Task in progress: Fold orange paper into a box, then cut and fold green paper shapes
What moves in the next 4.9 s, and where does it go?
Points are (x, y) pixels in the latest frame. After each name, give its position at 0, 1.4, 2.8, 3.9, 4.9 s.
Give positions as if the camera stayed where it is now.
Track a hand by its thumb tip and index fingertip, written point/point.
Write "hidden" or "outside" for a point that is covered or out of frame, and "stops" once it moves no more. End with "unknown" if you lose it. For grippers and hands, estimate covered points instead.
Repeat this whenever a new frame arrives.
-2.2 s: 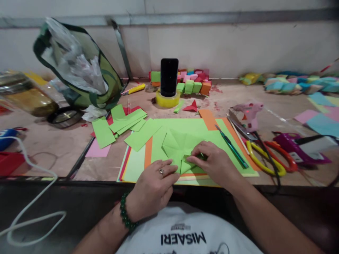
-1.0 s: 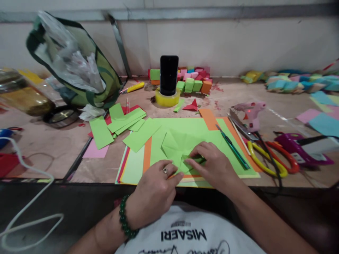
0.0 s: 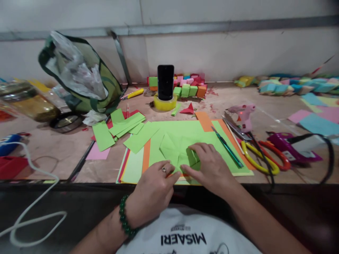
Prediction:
left hand: (170, 182)/(182, 177) (173, 167)/(180, 162) (169, 175)/(180, 169) (169, 178)/(180, 169) (168, 177)/(179, 173)
right hand: (187, 162)/(191, 149) (200, 168)/(196, 171) (188, 154)/(190, 157) (188, 154)/(190, 157) (204, 153)/(201, 146)

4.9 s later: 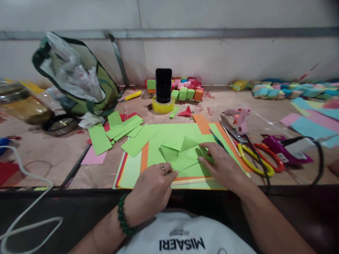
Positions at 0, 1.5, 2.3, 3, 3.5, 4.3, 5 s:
left hand: (167, 181)/(178, 176) (175, 183)/(178, 175) (174, 183)/(179, 174) (175, 183)/(179, 175) (173, 183)/(178, 179) (172, 185)/(179, 180) (179, 183)/(184, 172)
right hand: (202, 156)/(199, 148) (192, 172)/(188, 173) (181, 160)/(185, 161) (181, 157)/(184, 160) (181, 158)/(184, 159) (194, 160)/(194, 148) (200, 164)/(187, 165)

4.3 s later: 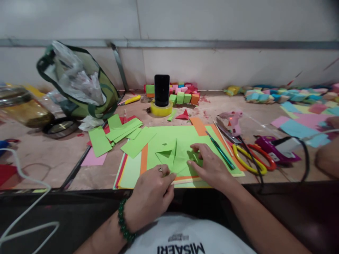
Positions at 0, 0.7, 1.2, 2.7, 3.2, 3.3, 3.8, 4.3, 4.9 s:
folded green origami paper: (176, 157) (176, 157) (181, 158) (174, 121) (171, 131) (171, 131) (173, 127) (180, 137) (175, 158)
left hand: (170, 184)/(177, 180) (178, 182)/(182, 172) (185, 176)/(184, 162) (175, 112)/(174, 116) (171, 121)/(174, 124) (168, 118)/(173, 123) (173, 130)/(173, 131) (177, 133)/(178, 131) (165, 141)/(171, 140)
right hand: (191, 160)/(191, 149) (197, 164)/(185, 165) (203, 164)/(191, 166) (181, 125)/(183, 127) (179, 121)/(183, 126) (180, 121)/(184, 126) (188, 112)/(182, 119) (190, 133)/(193, 137) (193, 160)/(190, 154)

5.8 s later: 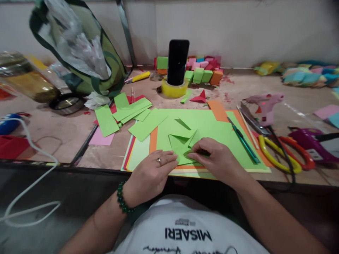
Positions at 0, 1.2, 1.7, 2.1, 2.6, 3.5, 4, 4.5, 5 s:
folded green origami paper: (184, 147) (184, 147) (185, 148) (186, 147) (191, 148) (190, 147) (188, 146) (188, 148) (189, 145)
left hand: (166, 167)/(181, 164) (169, 168)/(182, 166) (172, 169)/(185, 167) (173, 174)/(189, 165) (175, 173)/(189, 166) (182, 179)/(190, 167) (181, 177)/(187, 171) (190, 170)/(190, 163) (186, 165)/(188, 166)
right hand: (189, 154)/(194, 156) (192, 153)/(192, 150) (195, 159)/(193, 135) (195, 158)/(197, 134) (210, 157)/(206, 138) (202, 169)/(193, 165) (215, 163)/(200, 155) (207, 163)/(197, 159) (208, 163)/(198, 158)

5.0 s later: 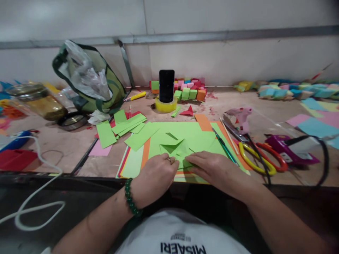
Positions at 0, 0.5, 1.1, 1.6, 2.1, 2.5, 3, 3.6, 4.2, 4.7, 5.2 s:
folded green origami paper: (176, 153) (176, 155) (177, 155) (179, 155) (179, 154) (176, 152) (180, 157) (185, 167) (183, 158) (183, 155) (189, 165)
left hand: (173, 171)/(176, 172) (175, 171)/(176, 170) (178, 173)/(174, 168) (178, 170)/(169, 171) (179, 171)/(173, 171) (175, 167)/(177, 166) (170, 163)/(166, 140) (180, 176)/(177, 155) (181, 167)/(178, 166) (177, 158)/(161, 132) (182, 174)/(181, 163)
right hand: (193, 168)/(185, 164) (191, 173)/(184, 171) (195, 168)/(188, 163) (198, 170)/(190, 171) (191, 166)/(184, 163) (196, 158)/(186, 154) (202, 166)/(202, 166) (202, 177)/(189, 168) (196, 167)/(196, 173) (198, 161)/(198, 138) (196, 155)/(195, 156)

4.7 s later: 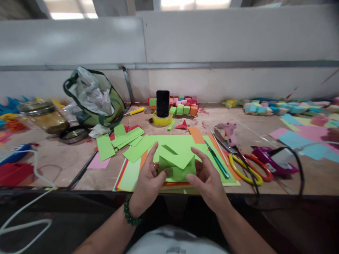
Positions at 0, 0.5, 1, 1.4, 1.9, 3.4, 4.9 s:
folded green origami paper: (177, 165) (182, 174) (183, 180) (175, 168) (176, 168) (179, 166) (180, 174)
left hand: (171, 168)/(157, 143) (175, 183)/(175, 172) (179, 184)/(163, 151) (175, 175)/(167, 155) (173, 170)/(173, 171) (174, 168)/(173, 172) (171, 166)/(170, 177)
right hand: (189, 170)/(190, 149) (188, 165)/(188, 166) (182, 173)/(186, 172) (185, 175)/(183, 163) (184, 171)/(187, 159) (184, 171)/(180, 162) (185, 177)/(180, 170)

